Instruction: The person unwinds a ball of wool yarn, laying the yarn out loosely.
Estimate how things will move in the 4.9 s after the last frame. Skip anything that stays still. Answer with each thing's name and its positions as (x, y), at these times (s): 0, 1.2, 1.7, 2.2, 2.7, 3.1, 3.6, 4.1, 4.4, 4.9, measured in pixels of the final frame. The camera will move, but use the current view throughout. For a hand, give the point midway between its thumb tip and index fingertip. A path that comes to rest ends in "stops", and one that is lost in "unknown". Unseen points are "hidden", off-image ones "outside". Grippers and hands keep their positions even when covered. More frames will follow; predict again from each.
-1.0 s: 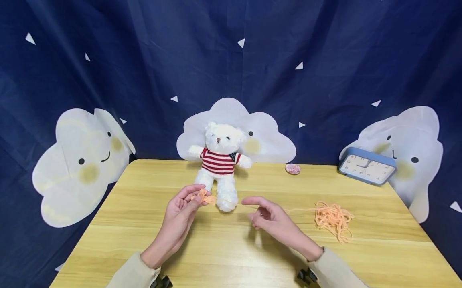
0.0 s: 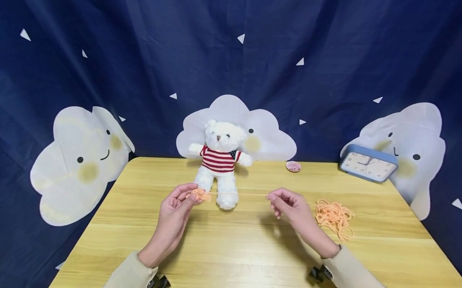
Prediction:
orange wool yarn: (201, 194) (192, 198) (190, 198) (191, 197) (189, 194) (192, 196) (192, 195) (196, 194) (199, 192) (205, 195)
left hand: (195, 192) (187, 191) (185, 190) (184, 189) (181, 188) (183, 189) (183, 188) (186, 188) (189, 187) (196, 191)
right hand: (267, 200) (327, 190) (354, 196) (362, 198) (360, 203) (348, 212) (347, 210) (347, 201) (324, 191) (266, 203)

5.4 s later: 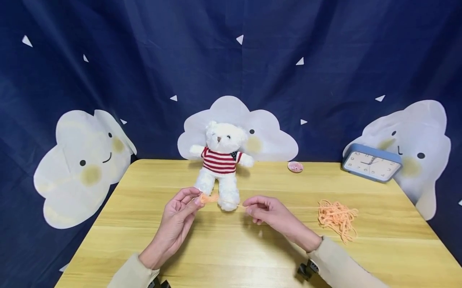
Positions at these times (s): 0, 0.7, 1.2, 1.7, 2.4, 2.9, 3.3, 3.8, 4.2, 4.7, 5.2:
orange wool yarn: (207, 198) (205, 201) (208, 205) (201, 201) (197, 198) (196, 197) (192, 196) (196, 196) (197, 196) stops
left hand: (198, 196) (194, 198) (199, 200) (191, 197) (184, 193) (182, 192) (180, 192) (183, 193) (185, 193) stops
right hand: (245, 210) (282, 192) (303, 183) (324, 175) (365, 194) (370, 208) (363, 213) (355, 205) (318, 201) (267, 207) (261, 216)

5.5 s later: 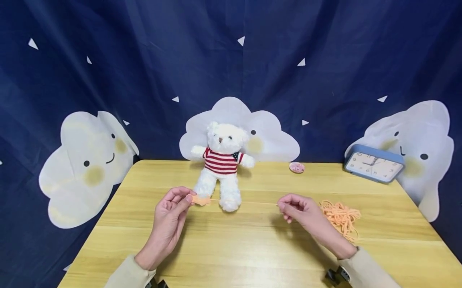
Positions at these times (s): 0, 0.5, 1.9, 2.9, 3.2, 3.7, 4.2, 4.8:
orange wool yarn: (201, 200) (203, 202) (199, 207) (200, 214) (200, 208) (198, 201) (202, 200) (203, 200)
left hand: (188, 194) (189, 196) (194, 196) (200, 211) (196, 206) (188, 197) (191, 197) (195, 199)
right hand: (278, 207) (294, 200) (350, 201) (373, 191) (378, 192) (364, 206) (352, 206) (297, 209)

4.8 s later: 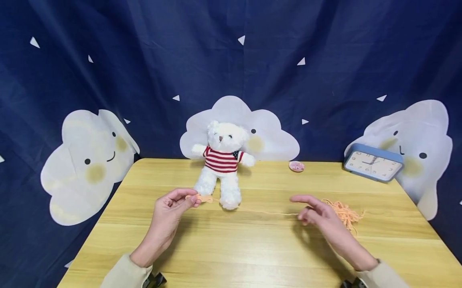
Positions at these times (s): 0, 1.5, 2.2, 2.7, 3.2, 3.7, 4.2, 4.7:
left hand: (195, 197) (197, 199) (187, 196) (184, 194) (181, 193) (179, 192) stops
right hand: (296, 207) (269, 204) (306, 198) (334, 202) (356, 203) (368, 210) (365, 214) (364, 215)

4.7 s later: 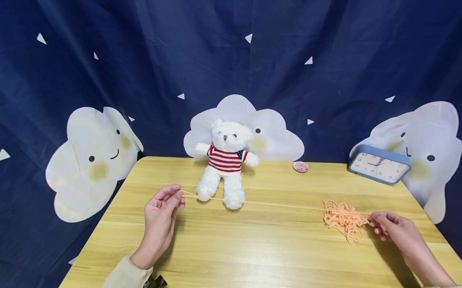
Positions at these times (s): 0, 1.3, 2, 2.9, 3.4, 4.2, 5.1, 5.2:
orange wool yarn: (199, 197) (202, 196) (202, 197) (204, 196) (205, 196) (244, 200) (259, 199) (261, 199)
right hand: (369, 217) (360, 217) (333, 206) (258, 214) (267, 211) (295, 208) (328, 209) (331, 209)

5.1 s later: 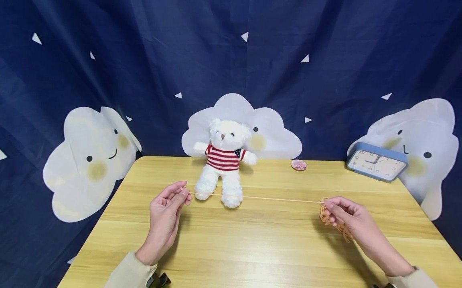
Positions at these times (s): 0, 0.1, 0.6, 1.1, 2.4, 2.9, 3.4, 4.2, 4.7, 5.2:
orange wool yarn: (256, 198) (259, 198) (339, 216) (339, 215) (336, 217) (344, 214) (342, 215) (335, 221) (338, 217) (339, 217)
left hand: (185, 187) (187, 188) (196, 196) (211, 201) (230, 204) (232, 204) (230, 202) (255, 210) (267, 208) (277, 211)
right hand: (325, 207) (328, 207) (341, 207) (346, 207) (328, 200) (282, 213) (277, 217) (321, 209) (338, 209) (343, 211)

